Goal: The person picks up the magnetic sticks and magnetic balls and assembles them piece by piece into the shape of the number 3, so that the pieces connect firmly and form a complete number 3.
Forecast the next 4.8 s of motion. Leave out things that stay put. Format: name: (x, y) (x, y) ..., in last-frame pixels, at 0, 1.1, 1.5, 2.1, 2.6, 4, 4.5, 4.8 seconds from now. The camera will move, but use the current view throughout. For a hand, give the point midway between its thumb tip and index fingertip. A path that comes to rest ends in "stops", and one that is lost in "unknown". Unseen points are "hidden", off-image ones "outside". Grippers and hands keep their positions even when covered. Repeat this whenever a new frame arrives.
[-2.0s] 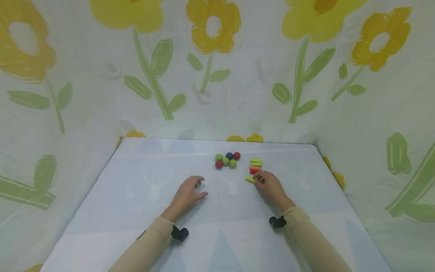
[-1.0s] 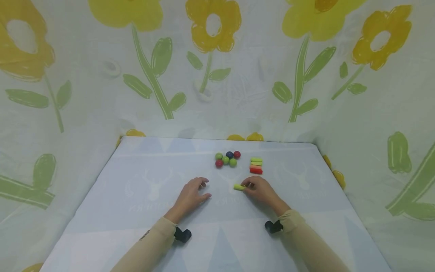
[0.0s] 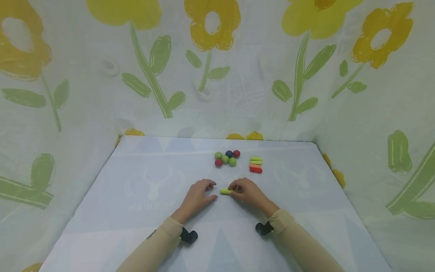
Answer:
green magnetic ball: (232, 162) (232, 162) (232, 162) (232, 162) (232, 162) (232, 167) (235, 177) (235, 185)
right hand: (229, 193) (226, 193) (226, 194) (230, 186) (234, 173) (231, 168) (234, 179) (234, 187)

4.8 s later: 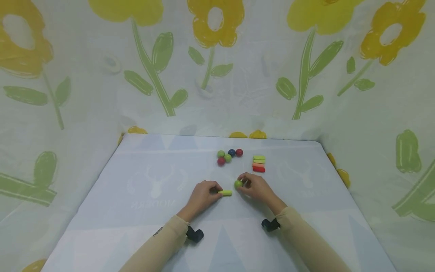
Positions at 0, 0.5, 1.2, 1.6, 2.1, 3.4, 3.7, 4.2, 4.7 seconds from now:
left hand: (221, 194) (221, 194) (221, 194) (221, 193) (220, 188) (215, 165) (218, 163) stops

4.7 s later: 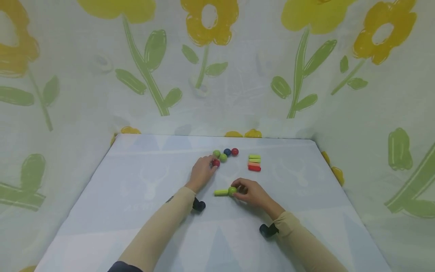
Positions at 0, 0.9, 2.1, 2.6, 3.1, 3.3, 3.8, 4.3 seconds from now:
red magnetic ball: (215, 163) (212, 177) (210, 189) (210, 189) (212, 190) hidden hidden hidden
left hand: (215, 164) (211, 178) (210, 190) (211, 190) (221, 189) (227, 189) (231, 191) (232, 191)

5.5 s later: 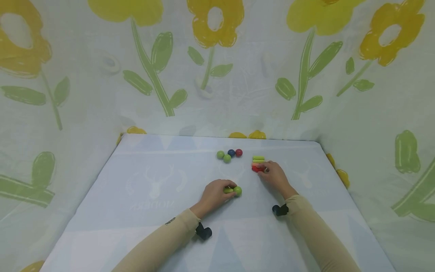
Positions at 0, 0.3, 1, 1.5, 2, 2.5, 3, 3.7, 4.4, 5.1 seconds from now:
red magnetic stick: (258, 169) (255, 171) (251, 176) (249, 176) (247, 176) (240, 178) (237, 179) stops
right hand: (257, 171) (255, 172) (250, 177) (248, 178) (245, 176) (239, 177) (235, 179) (236, 178) (237, 178) (239, 172)

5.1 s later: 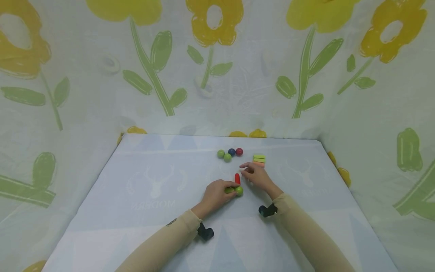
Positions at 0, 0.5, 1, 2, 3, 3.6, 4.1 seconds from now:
red magnetic ball: (239, 152) (239, 152) (240, 152) (239, 160) (239, 170) stops
right hand: (239, 171) (237, 163) (239, 154) (238, 161) (239, 170) stops

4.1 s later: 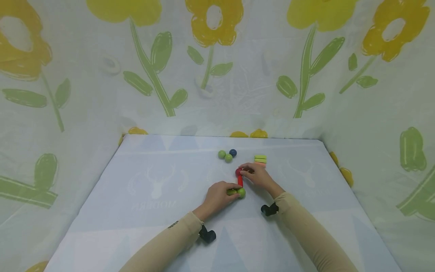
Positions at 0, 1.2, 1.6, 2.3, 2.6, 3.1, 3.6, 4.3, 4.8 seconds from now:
peach magnetic stick: (262, 165) hidden (258, 164) (258, 165) (257, 166) (254, 168) (251, 167) (244, 163) (243, 164)
right hand: (239, 172) (247, 166) (256, 164) (256, 166) (254, 167) (251, 167) (248, 166) (243, 163) (242, 163)

